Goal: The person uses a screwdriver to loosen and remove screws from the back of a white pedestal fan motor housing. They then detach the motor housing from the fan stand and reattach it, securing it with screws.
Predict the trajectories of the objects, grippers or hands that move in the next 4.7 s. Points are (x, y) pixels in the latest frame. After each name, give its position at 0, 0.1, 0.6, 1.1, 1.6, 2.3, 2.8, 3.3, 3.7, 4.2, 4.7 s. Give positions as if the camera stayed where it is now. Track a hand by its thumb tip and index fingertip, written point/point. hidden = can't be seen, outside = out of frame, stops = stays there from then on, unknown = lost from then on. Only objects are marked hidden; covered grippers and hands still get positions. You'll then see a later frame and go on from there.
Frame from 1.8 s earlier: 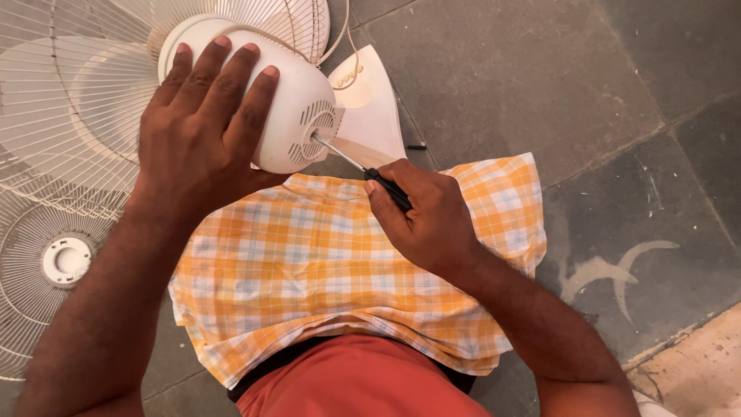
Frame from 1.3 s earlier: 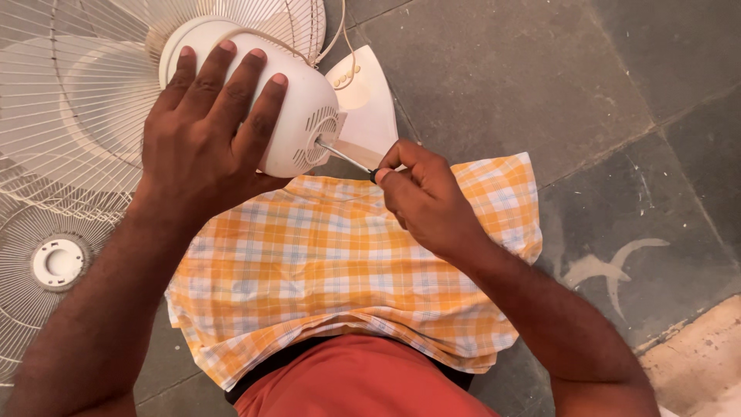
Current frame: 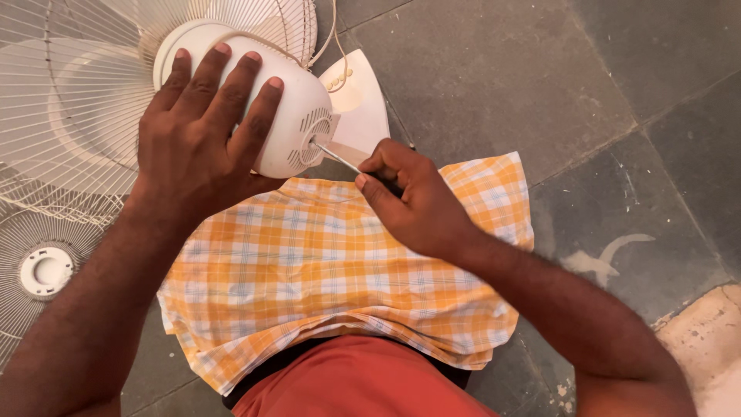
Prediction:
black-handled screwdriver: (358, 171) (360, 169) (356, 166) (364, 175) (366, 169) (351, 168) (356, 165) (376, 178) (379, 173) (381, 164) (380, 167)
white fan with motor housing and rear grille: (245, 100) (245, 99) (247, 98) (249, 98) (248, 98) (248, 97) (254, 97) (267, 102) (268, 103) stops
left hand: (305, 156)/(272, 86) (301, 155)/(272, 85) (300, 151)/(273, 84) (302, 152)/(278, 85) (305, 151)/(279, 80) (298, 164)/(291, 79) (298, 190)/(314, 103) (311, 163)/(315, 106) (312, 168)/(298, 110) (309, 162)/(296, 99) (311, 160)/(299, 101)
right hand: (358, 182)/(366, 185) (359, 180)/(368, 180) (374, 174)/(366, 172) (373, 177)/(377, 172) (365, 181)/(367, 181) (369, 192)/(361, 171) (364, 191)/(364, 162) (372, 188)/(385, 187) (382, 186)/(382, 179) (391, 165)/(409, 195) (383, 173)/(389, 194)

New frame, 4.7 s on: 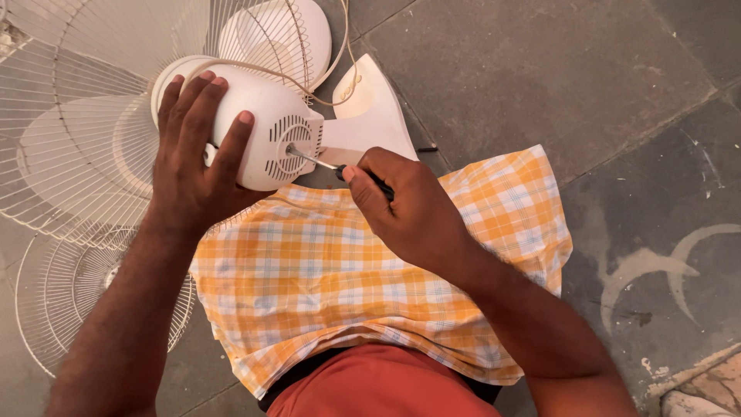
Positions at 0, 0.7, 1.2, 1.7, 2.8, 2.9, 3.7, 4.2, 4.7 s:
black-handled screwdriver: (342, 173) (340, 178) (332, 176) (338, 176) (347, 184) (346, 184) (338, 182) (330, 176) (322, 175)
right hand: (342, 179)/(357, 199) (347, 206)/(369, 197) (342, 193)/(364, 194) (341, 183)/(359, 192) (345, 193)/(348, 188) (352, 188)/(349, 189) (339, 186)/(344, 195) (330, 193)/(346, 189) (338, 181)/(339, 178)

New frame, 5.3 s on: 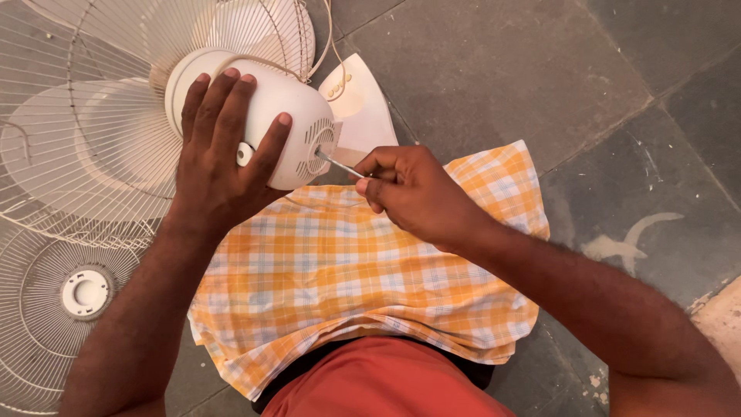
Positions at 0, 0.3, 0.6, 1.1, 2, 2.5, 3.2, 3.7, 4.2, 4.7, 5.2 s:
black-handled screwdriver: (364, 177) (369, 173) (352, 168) (369, 180) (372, 173) (378, 176) (395, 161) (414, 109) (408, 130) (363, 144) (363, 142)
white fan with motor housing and rear grille: (251, 118) (251, 117) (251, 118) (251, 120) (254, 118) (265, 117) (287, 117) (271, 100) (280, 101) stops
left hand: (311, 169)/(287, 115) (312, 168)/(290, 115) (311, 170)/(288, 115) (310, 174)/(288, 118) (310, 171)/(288, 119) (310, 170)/(301, 136) (324, 166)/(279, 118) (315, 142)/(250, 89) (333, 149)/(243, 98) (330, 151)/(243, 103) (331, 150)/(246, 106)
right hand: (358, 184)/(352, 190) (363, 184)/(363, 183) (376, 177)/(363, 167) (364, 187)/(345, 178) (375, 181)/(348, 156) (376, 185)/(383, 183) (394, 165)/(396, 173) (413, 125)/(415, 109) (424, 145)/(418, 123) (369, 157)/(375, 152) (368, 154)/(374, 149)

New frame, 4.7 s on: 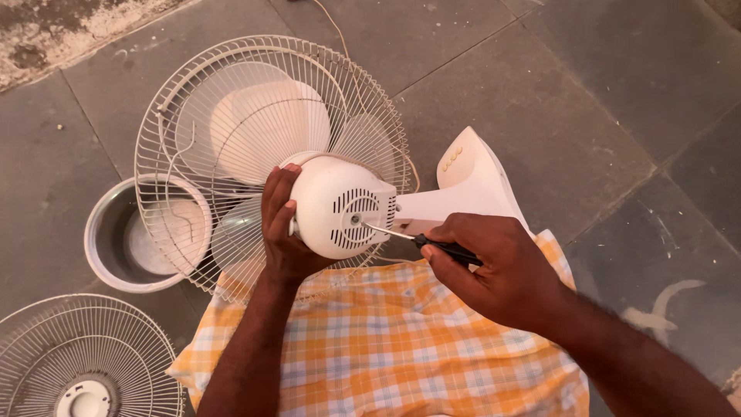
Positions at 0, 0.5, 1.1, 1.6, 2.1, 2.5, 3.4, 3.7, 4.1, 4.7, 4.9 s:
black-handled screwdriver: (420, 240) (415, 234) (397, 233) (390, 233) (372, 223) (376, 229) (418, 200) (462, 216) (563, 161) (541, 127) (541, 127)
white fan with motor housing and rear grille: (326, 197) (326, 198) (330, 198) (335, 199) (336, 197) (334, 197) (345, 199) (395, 203) (451, 165) (428, 157) (435, 160)
left hand: (365, 235)/(296, 203) (366, 235)/(298, 206) (367, 234)/(309, 206) (369, 234)/(310, 203) (368, 235)/(311, 202) (367, 230)/(310, 200) (390, 260)/(404, 217) (394, 245)/(433, 221) (470, 243)/(484, 204) (344, 247)/(258, 220) (355, 244)/(298, 210)
right hand: (430, 253)/(431, 245) (424, 247)/(425, 240) (402, 246)/(414, 241) (398, 249)/(406, 239) (401, 246)/(395, 228) (396, 259)/(388, 244) (414, 201)/(405, 197) (475, 250)/(444, 197) (480, 223)/(534, 156) (510, 191)/(524, 128) (524, 188)/(528, 124)

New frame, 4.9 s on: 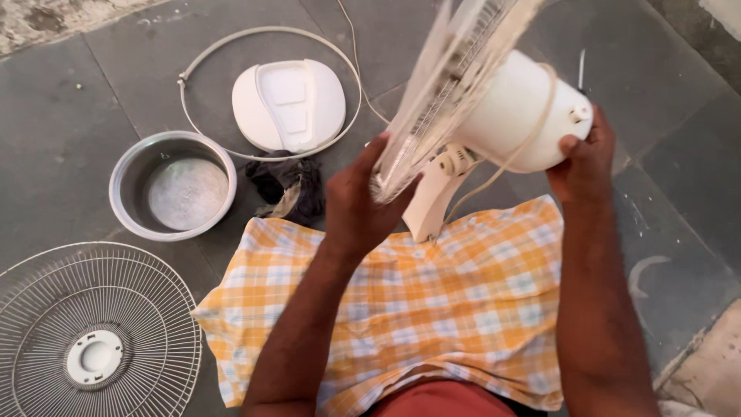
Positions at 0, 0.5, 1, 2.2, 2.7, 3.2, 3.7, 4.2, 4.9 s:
black-handled screwdriver: (581, 90) (581, 87) (582, 94) (563, 156) (559, 191) (546, 198) (541, 197) (547, 199) (538, 191)
white fan with motor housing and rear grille: (498, 107) (494, 106) (499, 107) (492, 110) (522, 105) (510, 116) (502, 117) stops
left hand: (417, 180)/(384, 133) (420, 160)/(390, 104) (410, 175)/(380, 123) (486, 191)/(517, 152) (510, 160)/(541, 132) (495, 162)/(528, 138) (486, 162)/(520, 137) stops
right hand: (568, 138)/(563, 94) (571, 134)/(563, 88) (565, 140)/(562, 98) (558, 178)/(568, 160) (563, 202)/(565, 192) (545, 210)/(552, 202) (540, 211)/(542, 200) (550, 211)/(546, 202) (542, 195)/(532, 208)

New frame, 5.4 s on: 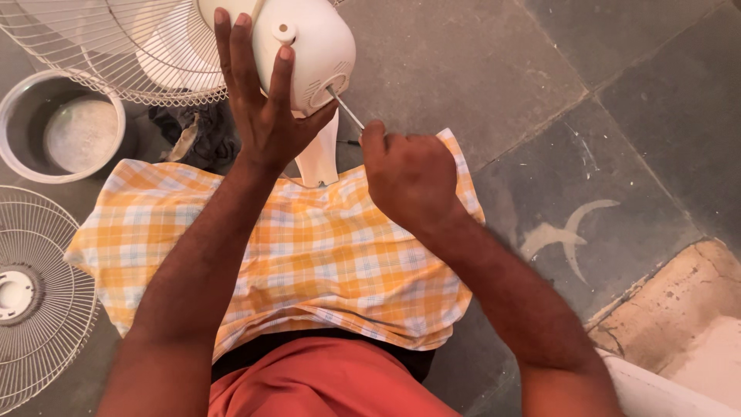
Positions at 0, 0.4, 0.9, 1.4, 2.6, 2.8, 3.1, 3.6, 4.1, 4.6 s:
white fan with motor housing and rear grille: (273, 34) (270, 39) (270, 39) (270, 39) (270, 39) (270, 39) (270, 39) (271, 41) (267, 44) (255, 46)
left hand: (327, 98)/(289, 60) (324, 144)/(264, 107) (343, 106)/(356, 113) (348, 107)/(347, 118) (372, 145)/(360, 140) (318, 130)/(256, 90) (271, 112)/(295, 114) (236, 80)/(299, 48) (235, 83)/(289, 44) (227, 86)/(289, 47)
right hand: (376, 149)/(378, 133) (383, 148)/(382, 133) (381, 145)/(383, 134) (370, 148)/(381, 159) (387, 150)/(394, 173) (388, 157)/(400, 166) (384, 160)/(399, 166) (384, 160)/(399, 149) (372, 139)/(367, 161) (354, 139)/(366, 162)

